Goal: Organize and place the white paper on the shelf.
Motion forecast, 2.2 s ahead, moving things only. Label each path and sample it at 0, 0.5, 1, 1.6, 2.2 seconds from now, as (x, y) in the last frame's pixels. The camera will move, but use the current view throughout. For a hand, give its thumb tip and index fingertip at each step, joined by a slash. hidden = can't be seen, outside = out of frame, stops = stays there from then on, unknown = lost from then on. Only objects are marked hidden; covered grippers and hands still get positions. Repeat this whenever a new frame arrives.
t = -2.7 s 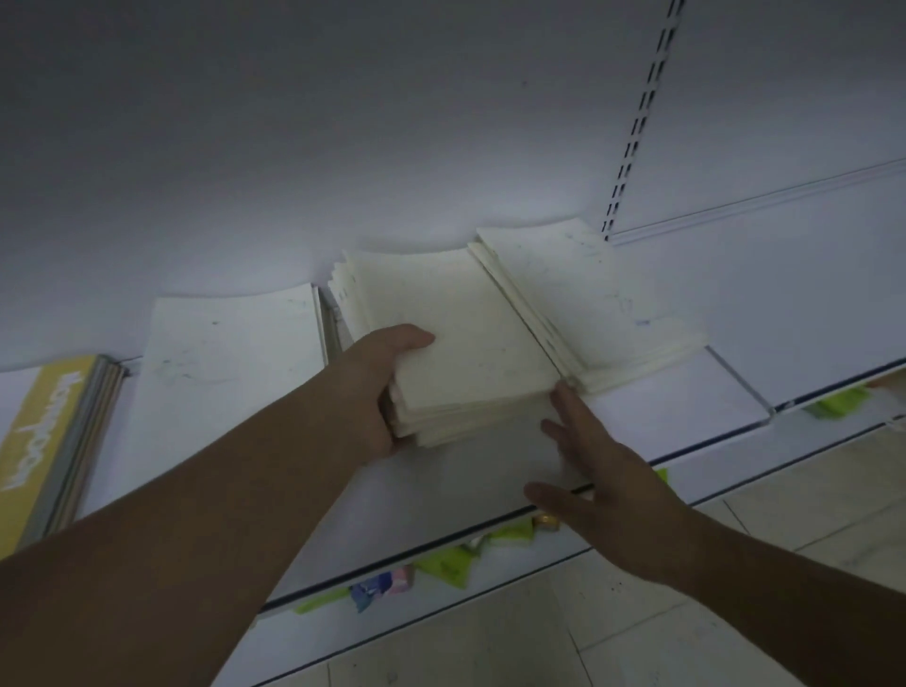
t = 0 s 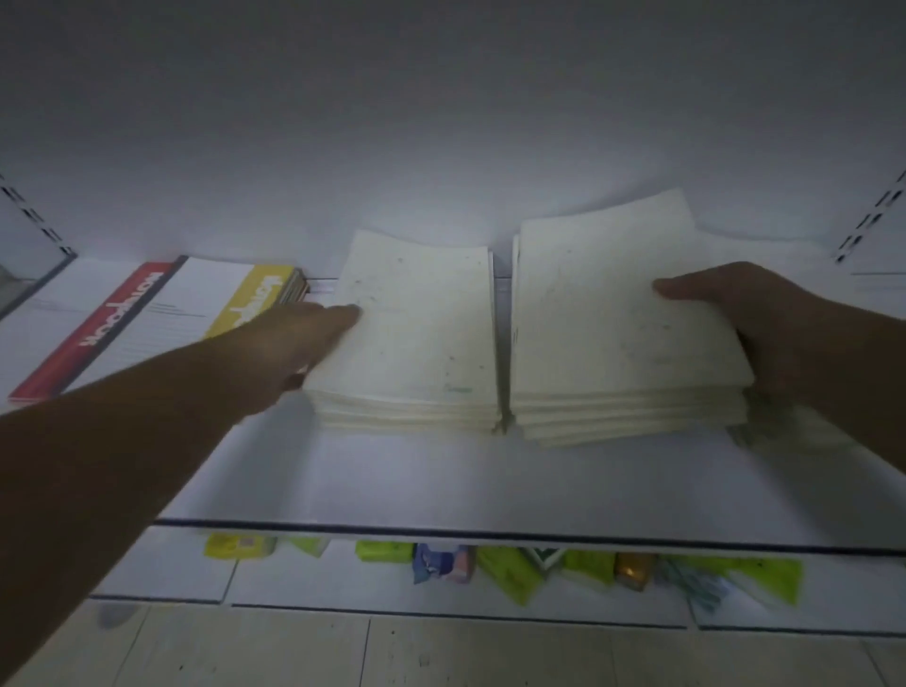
stack of white speckled paper notebooks: hidden (409, 330) (383, 322) stops
stack of off-white paper notebooks: (623, 314) (582, 331) (569, 326) stops
uneven stack of white paper notebooks: (786, 269) (786, 269) (835, 322) outside outside
right hand: (646, 288)/(629, 302) (596, 307)/(595, 327) (896, 364)/(871, 369) outside/(863, 374) outside

